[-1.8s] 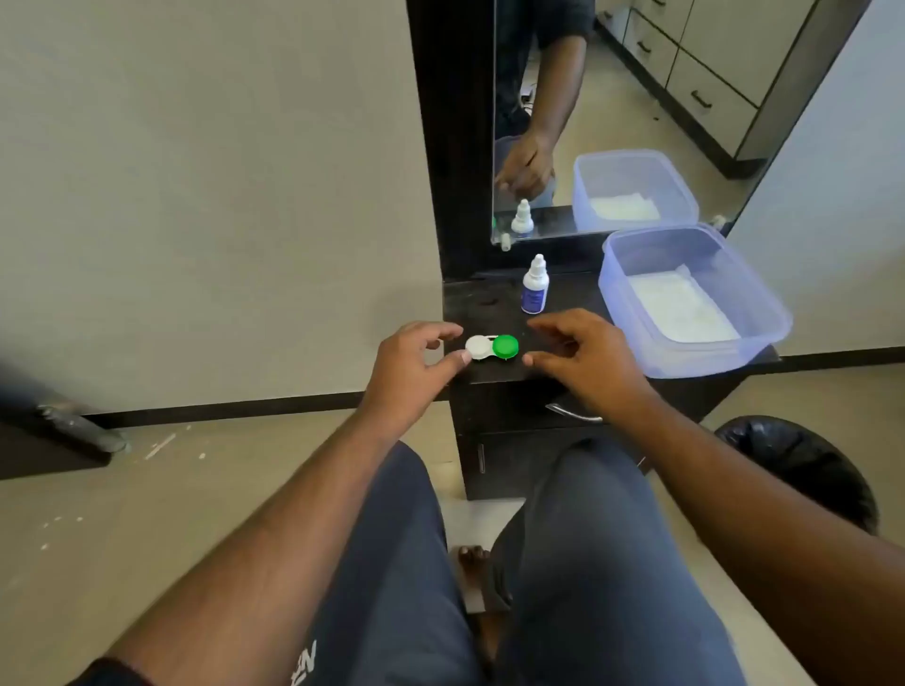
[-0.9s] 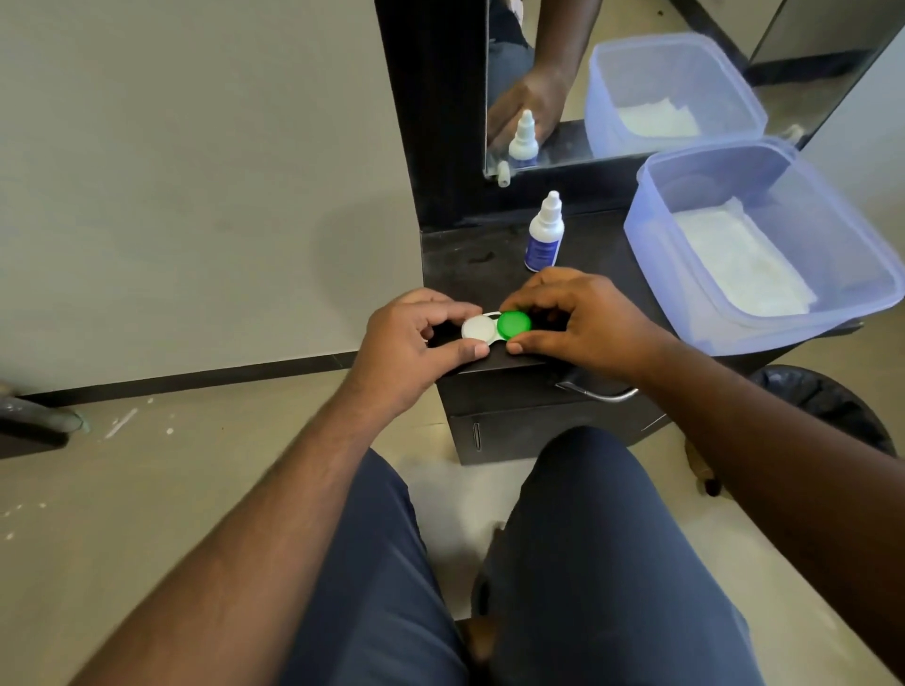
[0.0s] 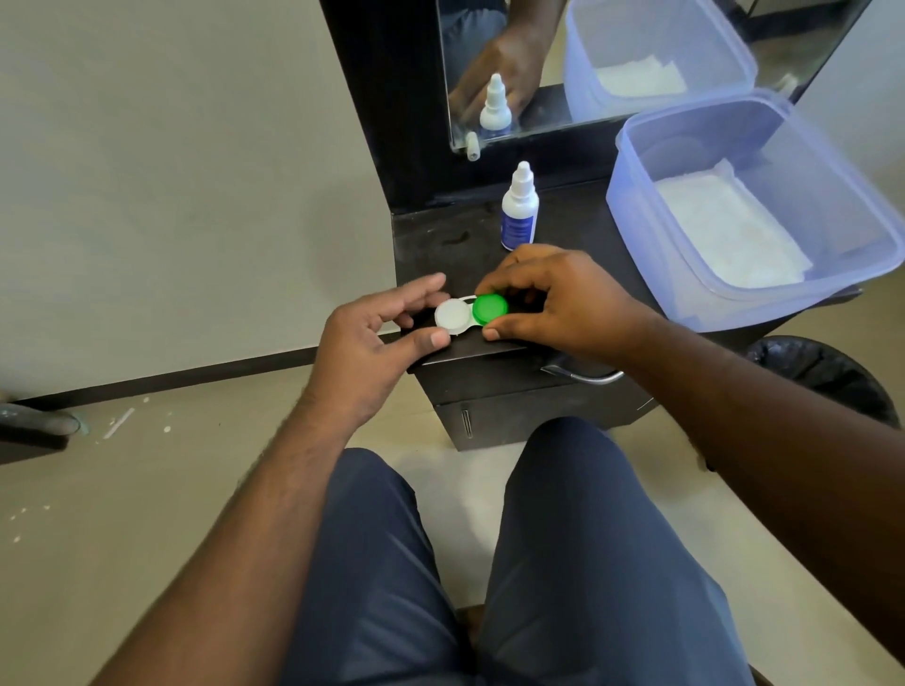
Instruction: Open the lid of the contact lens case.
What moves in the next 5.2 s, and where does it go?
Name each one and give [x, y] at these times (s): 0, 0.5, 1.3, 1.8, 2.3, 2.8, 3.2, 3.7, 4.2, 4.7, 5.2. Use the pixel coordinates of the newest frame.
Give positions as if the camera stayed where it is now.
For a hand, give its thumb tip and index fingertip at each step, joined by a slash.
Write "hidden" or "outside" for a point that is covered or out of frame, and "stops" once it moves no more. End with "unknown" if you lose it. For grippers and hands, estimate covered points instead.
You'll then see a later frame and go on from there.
translucent white lens case cap: [452, 314] [452, 316] [453, 315] [451, 313] [441, 267] stops
left hand: [445, 336]/[439, 274] [445, 317]/[442, 289] [456, 336]/[455, 282] [463, 323]/[451, 293] [442, 241]/[445, 254] [459, 307]/[442, 280] [469, 333]/[460, 290] [472, 325]/[464, 284] [468, 334]/[459, 292] stops
right hand: [485, 327]/[470, 285] [483, 329]/[471, 287] [483, 328]/[470, 285] [483, 326]/[471, 286] [483, 330]/[474, 289] [484, 331]/[473, 288] [484, 326]/[470, 286] [493, 314]/[473, 280] [486, 336]/[471, 283] [496, 335]/[473, 262] [487, 332]/[473, 283]

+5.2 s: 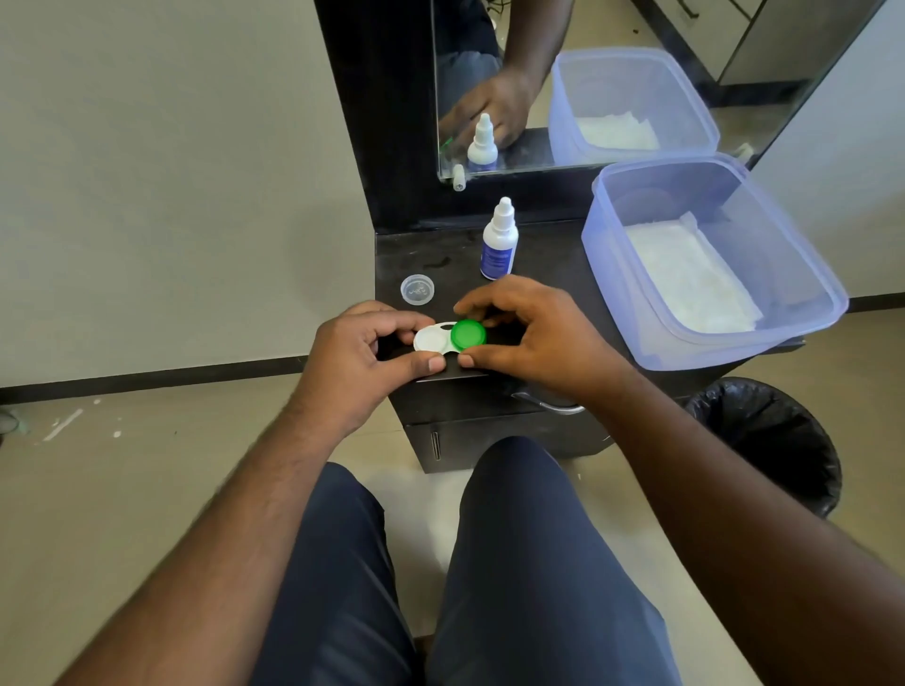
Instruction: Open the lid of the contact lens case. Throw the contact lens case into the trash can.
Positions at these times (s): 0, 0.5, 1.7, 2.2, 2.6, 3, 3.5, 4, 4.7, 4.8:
white contact lens case base: [448, 338] [448, 340] [462, 339] [584, 409] [795, 468] [886, 481] [858, 468] [854, 450] hidden hidden
green lens case cap: [468, 335] [468, 331] [469, 302] stops
left hand: [441, 358]/[439, 317] [443, 359]/[437, 319] [452, 357]/[445, 318] [568, 429]/[567, 377] [772, 486]/[772, 430] [778, 459]/[789, 421] [742, 439]/[751, 413] [791, 455]/[815, 413] [724, 414]/[737, 401] [708, 400]/[716, 393]
right hand: [461, 357]/[451, 308] [473, 346]/[455, 308] [468, 373]/[479, 306] [594, 438]/[602, 383] [803, 498]/[819, 447] [878, 504]/[904, 481] [852, 477]/[863, 454] [854, 457]/[834, 429] [847, 455]/[832, 428] [842, 452]/[828, 425]

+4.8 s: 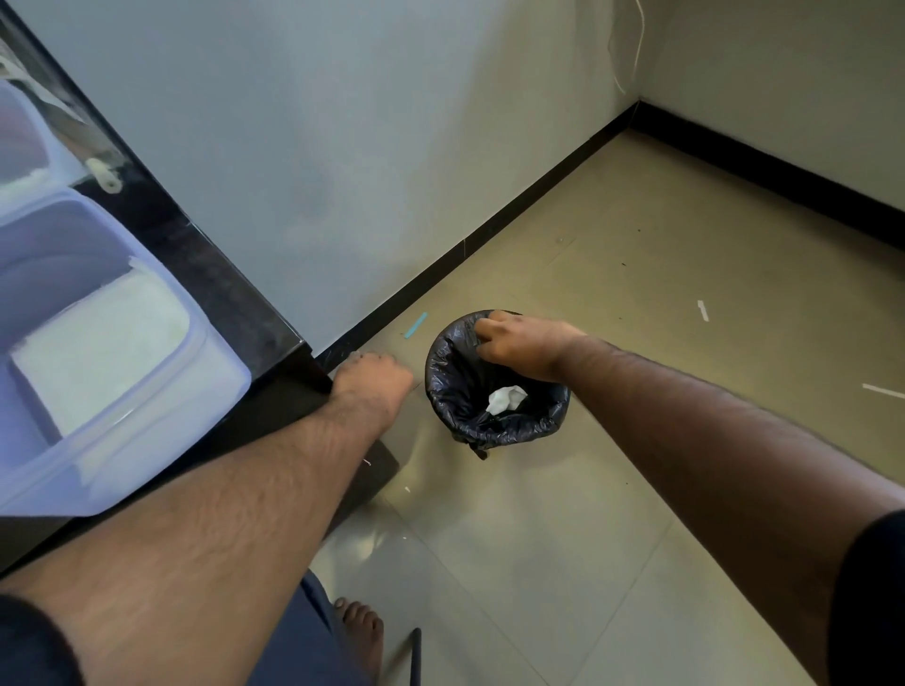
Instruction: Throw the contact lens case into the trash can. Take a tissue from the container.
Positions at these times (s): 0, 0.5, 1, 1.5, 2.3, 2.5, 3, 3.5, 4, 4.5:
white contact lens case base: hidden hidden [453, 350] [6, 658] outside outside stops
white tissue: [99, 347] [99, 347] [99, 347] [99, 347] [99, 347] [99, 347] [99, 347] [65, 363] [72, 367] [83, 372]
left hand: [373, 395]/[386, 378] [375, 383]/[392, 367] [401, 394]/[393, 330] outside outside outside outside outside outside outside
right hand: [500, 366]/[482, 346] [505, 342]/[490, 327] [460, 358]/[462, 321] [83, 660]/[46, 563] outside outside [89, 400]/[82, 383] [69, 397]/[74, 377] [62, 409]/[69, 394] [41, 356]/[14, 367]

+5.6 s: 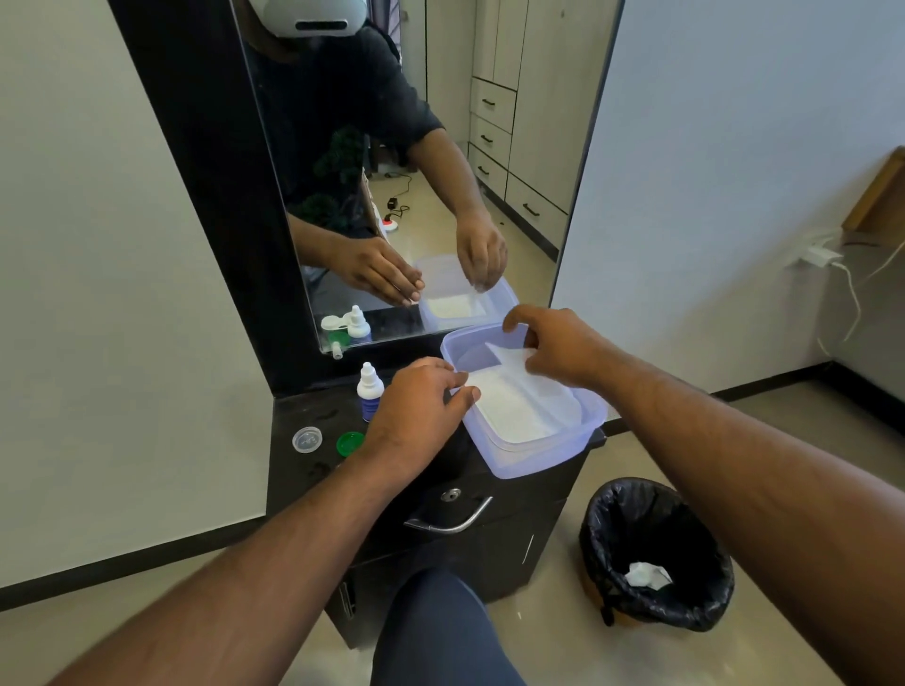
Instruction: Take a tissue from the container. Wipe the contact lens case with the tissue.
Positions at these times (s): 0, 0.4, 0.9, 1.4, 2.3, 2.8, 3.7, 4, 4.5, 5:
white contact lens case base: [347, 473] [347, 473] [347, 473] [353, 474] [255, 556] [281, 606] [290, 648] [286, 667] [286, 651] [299, 653]
white tissue: [534, 382] [527, 345] [375, 382] [358, 469] [289, 539] [253, 629] [263, 668] outside outside [276, 677]
left hand: [476, 383]/[467, 367] [468, 384]/[456, 366] [348, 412]/[345, 400] [353, 487]/[335, 443] [247, 532]/[265, 523] [277, 586]/[310, 570] [288, 629]/[311, 607] [287, 650]/[319, 638] [285, 627]/[320, 620] [301, 636]/[325, 619]
right hand: [523, 360]/[503, 336] [530, 319]/[519, 322] [396, 332]/[404, 319] [372, 429]/[404, 406] [346, 501]/[356, 475] [338, 585]/[308, 559] [343, 603]/[314, 597] [340, 626]/[320, 620] [325, 639]/[311, 609] [333, 640]/[322, 629]

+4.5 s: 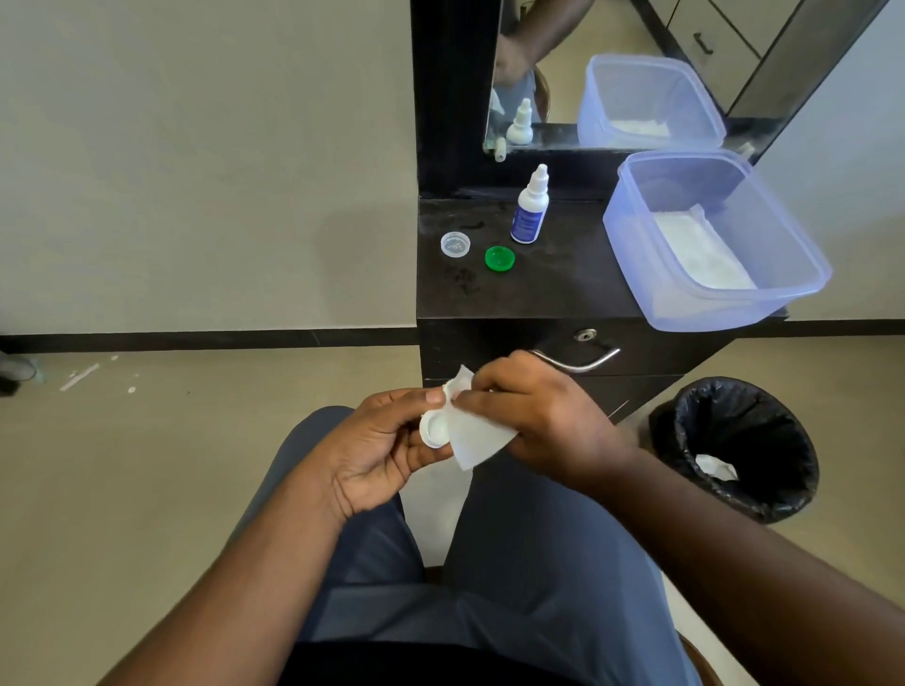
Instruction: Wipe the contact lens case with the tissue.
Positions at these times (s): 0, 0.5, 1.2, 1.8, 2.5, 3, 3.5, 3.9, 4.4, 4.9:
white contact lens case base: [441, 416] [454, 420] [463, 409] [466, 377] [452, 391] [462, 415] [454, 428] [461, 437] [461, 468] [460, 432]
white tissue: [477, 421] [487, 420] [502, 401] [487, 391] [484, 402] [471, 450] [483, 447] [486, 432] [485, 439] [473, 431]
left hand: [442, 397]/[466, 402] [458, 407]/[472, 402] [464, 401]/[468, 376] [435, 371]/[464, 395] [457, 392]/[459, 362] [457, 405]/[469, 394] [451, 422]/[470, 396] [440, 418]/[481, 425] [460, 441]/[481, 450] [448, 429]/[458, 442]
right hand: [475, 417]/[462, 391] [480, 419]/[467, 410] [474, 399]/[467, 396] [486, 415]/[487, 403] [464, 423]/[459, 407] [465, 441]/[466, 453] [469, 446]/[449, 438] [483, 443]/[478, 453] [479, 451]/[474, 449] [462, 442]/[456, 429]

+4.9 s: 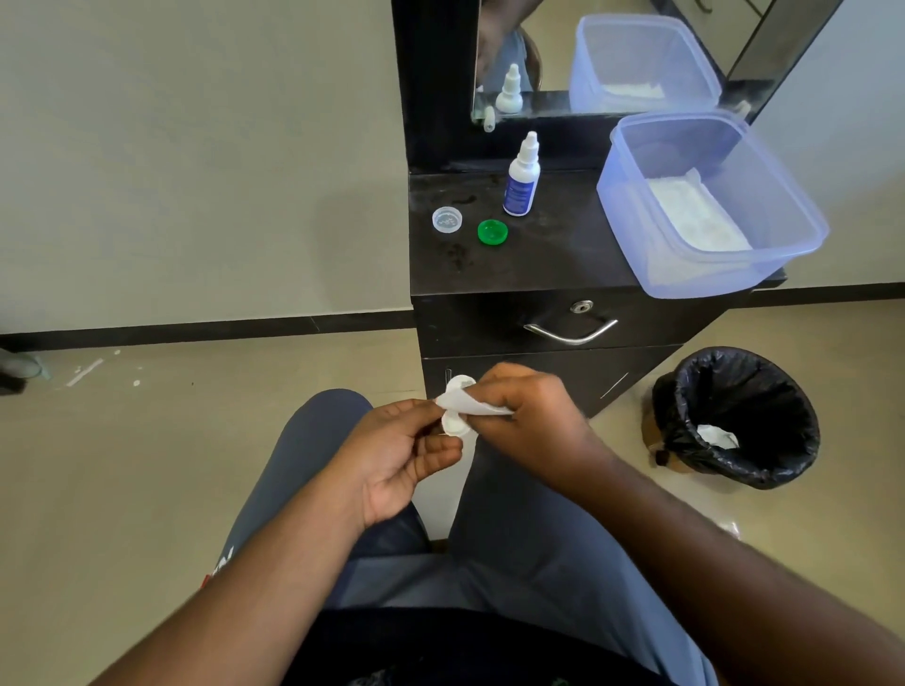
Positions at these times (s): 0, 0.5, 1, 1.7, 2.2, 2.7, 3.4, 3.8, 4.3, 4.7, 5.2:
white contact lens case base: [458, 406] [445, 400] [446, 395] [444, 400] [451, 416] [438, 393] [442, 409] [441, 424] [443, 402] [445, 408] [447, 410]
white tissue: [471, 405] [465, 420] [465, 420] [501, 361] [477, 417] [470, 411] [477, 367] [484, 382] [469, 401] [476, 397] [482, 406]
left hand: [446, 404]/[457, 416] [439, 408]/[441, 414] [439, 403]/[441, 413] [432, 407]/[434, 414] [438, 414]/[439, 418] [429, 392]/[427, 396] [429, 405]/[431, 408] [440, 419]/[438, 418] [430, 400]/[430, 402] [433, 404]/[436, 406] [434, 408]/[437, 408]
right hand: [460, 415]/[454, 403] [460, 446]/[451, 430] [475, 433]/[457, 414] [505, 363]/[475, 349] [489, 404]/[460, 385] [437, 379]/[435, 388] [483, 345]/[458, 334] [480, 381]/[452, 389] [472, 387]/[451, 373] [475, 390]/[450, 379] [486, 401]/[457, 387]

